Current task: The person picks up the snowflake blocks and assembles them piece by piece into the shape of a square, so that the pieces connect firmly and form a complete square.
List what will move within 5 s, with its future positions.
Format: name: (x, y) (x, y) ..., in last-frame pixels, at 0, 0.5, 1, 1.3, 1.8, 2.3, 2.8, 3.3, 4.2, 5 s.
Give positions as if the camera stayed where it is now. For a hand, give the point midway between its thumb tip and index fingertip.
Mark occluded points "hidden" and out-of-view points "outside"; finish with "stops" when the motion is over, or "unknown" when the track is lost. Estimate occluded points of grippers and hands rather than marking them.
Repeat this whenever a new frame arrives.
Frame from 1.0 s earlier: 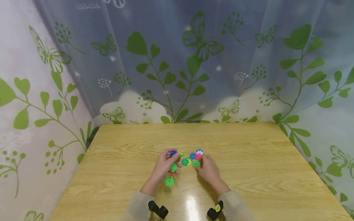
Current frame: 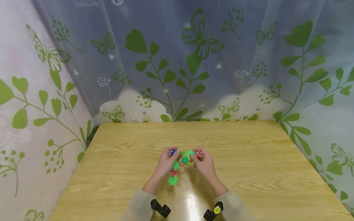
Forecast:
right hand: (191, 151) (190, 150) (190, 152) (190, 153) (188, 155) (188, 154) (188, 154) (197, 152) stops

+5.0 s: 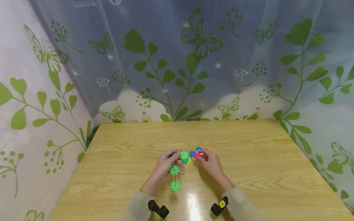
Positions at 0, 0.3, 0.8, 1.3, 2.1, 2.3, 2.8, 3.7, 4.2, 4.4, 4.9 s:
pink snowflake block: (197, 155) (195, 155) (193, 155) (192, 155) (191, 154) (188, 154) stops

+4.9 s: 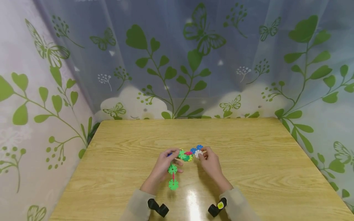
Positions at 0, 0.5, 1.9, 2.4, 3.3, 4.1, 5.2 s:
multicolored snowflake block assembly: (173, 168) (173, 167) (173, 167) (176, 167) (175, 175) (175, 178) (169, 176)
light green snowflake block: (181, 154) (182, 154) (182, 153) (183, 153) (182, 165) (181, 167) (174, 164)
pink snowflake block: (188, 153) (188, 153) (187, 152) (190, 151) (185, 159) hidden (178, 158)
white snowflake block: (198, 153) (195, 151) (193, 151) (194, 149) (187, 155) (184, 155) (177, 152)
right hand: (198, 150) (197, 148) (193, 147) (196, 146) (189, 150) stops

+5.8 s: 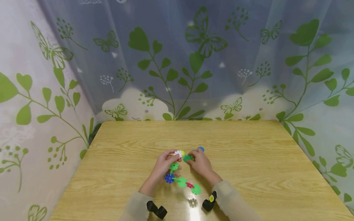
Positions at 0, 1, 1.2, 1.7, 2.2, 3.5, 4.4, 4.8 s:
dark green snowflake block: (187, 158) (187, 154) (186, 154) (187, 155) (185, 154) (179, 155) stops
right hand: (187, 155) (187, 153) (186, 154) (186, 155) (186, 155) (195, 155) (194, 155) (189, 154)

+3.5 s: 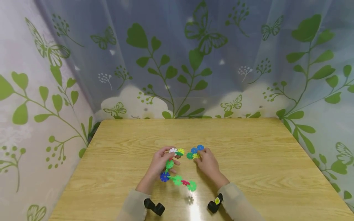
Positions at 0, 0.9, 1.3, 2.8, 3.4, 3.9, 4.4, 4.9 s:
multicolored snowflake block assembly: (165, 176) (166, 177) (168, 177) (172, 182) (172, 183) (169, 182) stops
light green snowflake block: (170, 164) (170, 164) (172, 164) (175, 169) (174, 170) (171, 168) stops
white snowflake block: (173, 151) (173, 151) (174, 151) (175, 154) (174, 155) (170, 154) (168, 153) (167, 154)
yellow snowflake block: (195, 156) (195, 157) (189, 156) (185, 155) (186, 154) (183, 154) (181, 153) (179, 153)
left hand: (176, 148) (176, 147) (177, 148) (182, 151) (183, 150) (180, 149) (177, 148) (176, 148)
right hand: (195, 153) (194, 153) (189, 153) (186, 155) (186, 153) (190, 151) stops

